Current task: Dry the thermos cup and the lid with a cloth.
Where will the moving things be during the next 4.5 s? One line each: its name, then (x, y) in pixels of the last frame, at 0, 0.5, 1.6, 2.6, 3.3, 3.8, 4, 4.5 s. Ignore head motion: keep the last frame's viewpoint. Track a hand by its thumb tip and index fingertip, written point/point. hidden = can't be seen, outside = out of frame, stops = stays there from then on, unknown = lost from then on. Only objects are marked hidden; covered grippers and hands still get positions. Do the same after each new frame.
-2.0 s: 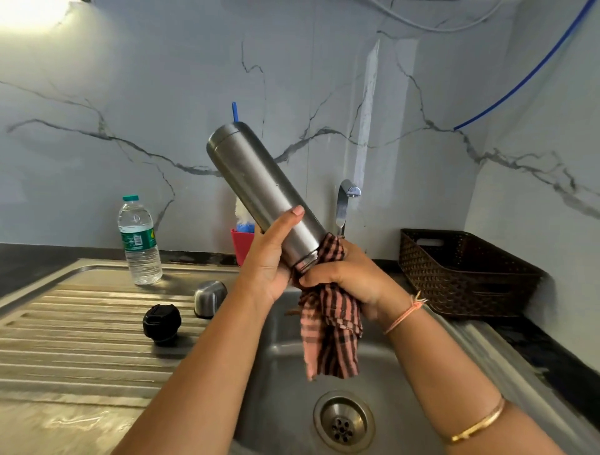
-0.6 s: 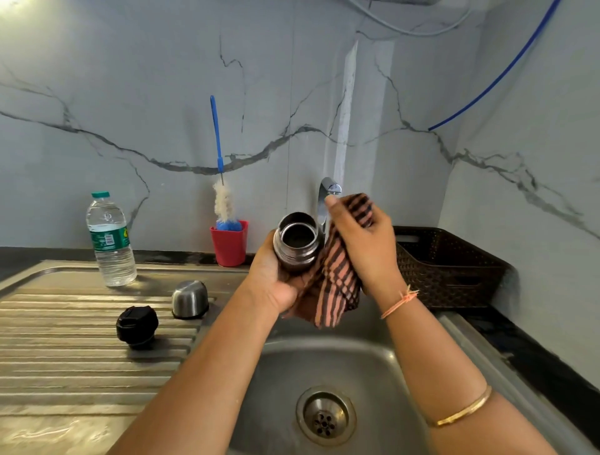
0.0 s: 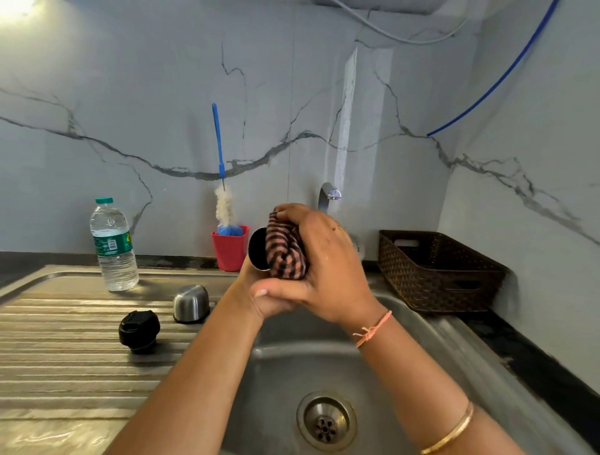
stainless steel thermos flask: (262, 250) (313, 246) (288, 245) (297, 262) (289, 260) (289, 256) (279, 257) (294, 261)
pink and black checked cloth: (286, 247) (330, 256) (311, 296) (294, 275) (293, 295) (317, 280) (302, 323) (317, 276)
left hand: (311, 230)/(320, 240) (320, 211)/(321, 211) (269, 185)/(285, 199) (267, 192)/(309, 195) (255, 192)/(278, 218) (282, 195)/(302, 203) (258, 186)/(268, 203) (269, 187)/(292, 200)
right hand: (247, 288)/(276, 215) (343, 168)/(316, 192) (297, 248)/(298, 221) (266, 223)/(293, 167) (274, 247)/(307, 194) (302, 196)/(285, 218) (283, 261)/(282, 269) (273, 233)/(281, 218)

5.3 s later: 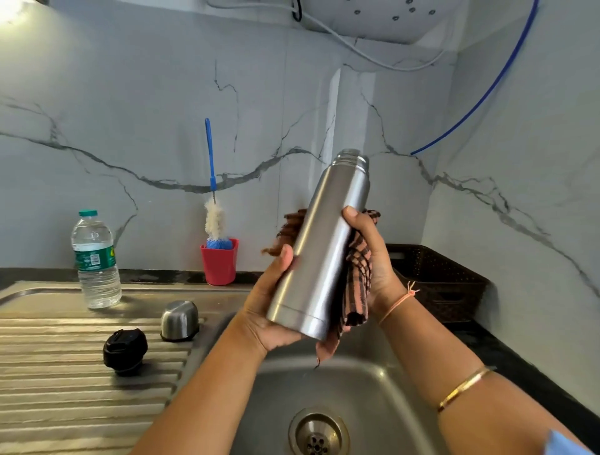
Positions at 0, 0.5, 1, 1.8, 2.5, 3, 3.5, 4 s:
stainless steel thermos flask: (321, 248) (306, 230) (312, 217) (305, 210) (281, 230) (278, 235) (279, 250) (284, 251)
pink and black checked cloth: (354, 272) (273, 230) (271, 227) (279, 255) (322, 225) (288, 221) (285, 218) (298, 229)
left hand: (302, 248)/(357, 259) (308, 234)/(309, 229) (281, 228)/(295, 224) (278, 221)/(313, 226) (300, 215)/(290, 229) (272, 219)/(312, 230) (270, 213)/(295, 223) (274, 213)/(299, 223)
right hand: (338, 216)/(310, 233) (313, 216)/(322, 207) (286, 243)/(315, 222) (285, 228)/(299, 219) (290, 251)/(312, 214) (276, 232)/(277, 203) (281, 208)/(275, 185) (281, 193)/(268, 191)

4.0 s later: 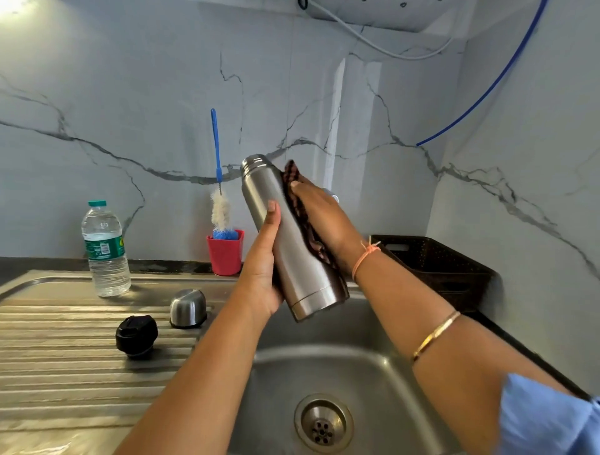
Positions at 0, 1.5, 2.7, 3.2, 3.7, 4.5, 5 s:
stainless steel thermos flask: (292, 239) (262, 251) (278, 255) (274, 249) (287, 240) (281, 272) (209, 259)
pink and black checked cloth: (305, 218) (321, 313) (333, 263) (328, 259) (340, 318) (315, 360) (317, 340)
left hand: (282, 202)/(306, 212) (236, 199)/(245, 217) (263, 221)/(283, 234) (255, 221)/(281, 230) (290, 210)/(266, 215) (300, 252)/(267, 253) (238, 294)/(185, 238)
right hand: (288, 182)/(275, 180) (323, 252)/(294, 271) (309, 299)/(341, 246) (296, 295)/(322, 241) (349, 260)/(338, 270) (320, 284)/(314, 291) (311, 300)/(320, 293)

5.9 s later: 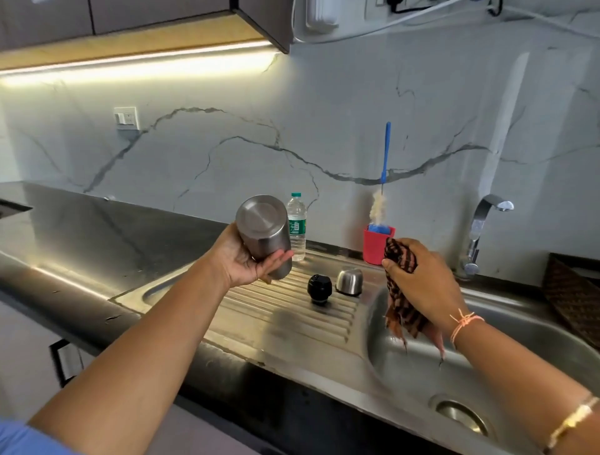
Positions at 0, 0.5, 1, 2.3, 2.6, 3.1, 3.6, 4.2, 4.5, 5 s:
stainless steel thermos flask: (266, 235) (267, 245) (269, 242) (278, 239) stops
pink and black checked cloth: (403, 293) (395, 282) (391, 276) (400, 287) (402, 291) (407, 291) (409, 299) (428, 305) (427, 286) (419, 311)
black thermos stopper lid: (320, 288) (320, 288) (320, 288) (320, 288) (320, 288) (320, 288) (320, 288) (351, 279) (394, 283) (408, 284)
left hand: (258, 215)/(281, 246) (263, 222)/(276, 255) (267, 218)/(272, 250) (293, 235)/(284, 234) (289, 242)/(269, 235) (291, 254)/(265, 235) (297, 244)/(276, 227) (359, 278)/(348, 271) (393, 278)/(395, 277) (413, 289)/(415, 275)
right hand: (384, 256)/(396, 236) (373, 241)/(379, 227) (375, 238)/(379, 230) (384, 249)/(387, 244) (386, 253)/(390, 247) (390, 253)/(395, 244) (393, 261)/(397, 252) (421, 267)/(422, 257) (414, 279)/(420, 241) (400, 301)/(408, 265)

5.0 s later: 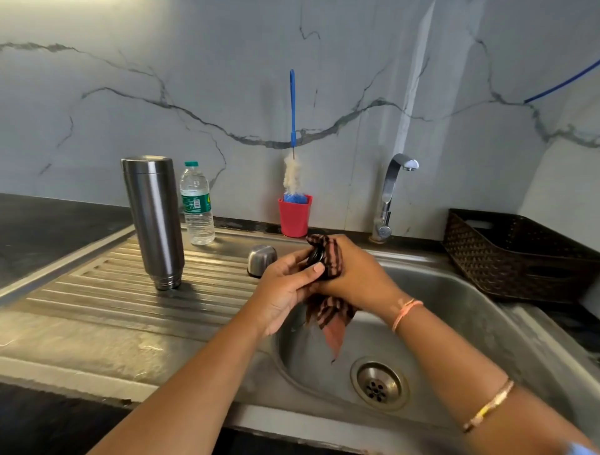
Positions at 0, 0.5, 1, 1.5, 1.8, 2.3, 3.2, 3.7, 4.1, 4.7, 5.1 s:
pink and black checked cloth: (329, 291) (349, 306) (358, 312) (314, 275) (357, 301) (338, 280) (338, 289) (341, 295) (335, 294) (333, 282) (352, 284)
black thermos stopper lid: (316, 262) (335, 271) (337, 273) (303, 271) (334, 271) (320, 272) (313, 278) (318, 270) (312, 283) (312, 270) (326, 270)
left hand: (321, 267)/(324, 250) (334, 279)/(338, 255) (337, 289)/(339, 254) (307, 251)/(319, 259) (330, 272)/(332, 250) (323, 257)/(331, 263) (314, 257)/(322, 254) (324, 256)/(328, 242) (307, 241)/(327, 252) (312, 250)/(321, 246) (329, 262)/(329, 259)
right hand: (308, 283)/(316, 240) (325, 279)/(333, 269) (334, 298)/(328, 278) (325, 293)/(320, 250) (339, 289)/(338, 261) (327, 286)/(321, 248) (328, 298)/(313, 257) (326, 269)/(330, 251) (310, 276)/(317, 247) (326, 261)/(329, 254) (334, 252)/(343, 251)

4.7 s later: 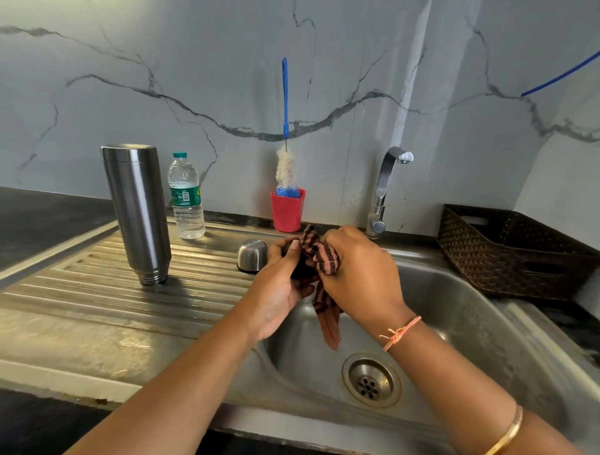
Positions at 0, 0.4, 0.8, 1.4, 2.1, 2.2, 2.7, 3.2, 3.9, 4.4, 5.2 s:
pink and black checked cloth: (322, 277) (342, 278) (295, 282) (295, 280) (306, 290) (322, 285) (360, 285) (360, 281) (354, 274) (352, 282) (372, 285)
black thermos stopper lid: (301, 264) (316, 264) (281, 268) (284, 261) (287, 252) (304, 252) (306, 238) (322, 250) (311, 256) (311, 262) (307, 261)
left hand: (301, 243)/(310, 239) (318, 256)/(320, 253) (301, 245)/(311, 252) (289, 242)/(314, 244) (296, 248)/(304, 243) (305, 251)/(313, 243) (298, 248)/(304, 223) (317, 277)/(328, 248) (326, 274)/(308, 235) (328, 280)/(319, 239) (335, 285)/(305, 244)
right hand: (315, 255)/(319, 247) (323, 245)/(332, 245) (288, 298)/(297, 231) (269, 288)/(290, 217) (284, 257)/(300, 205) (309, 232)/(306, 219) (343, 253)/(326, 244) (327, 239)/(330, 232) (310, 266)/(320, 230) (314, 262)/(317, 227) (356, 251)/(362, 231)

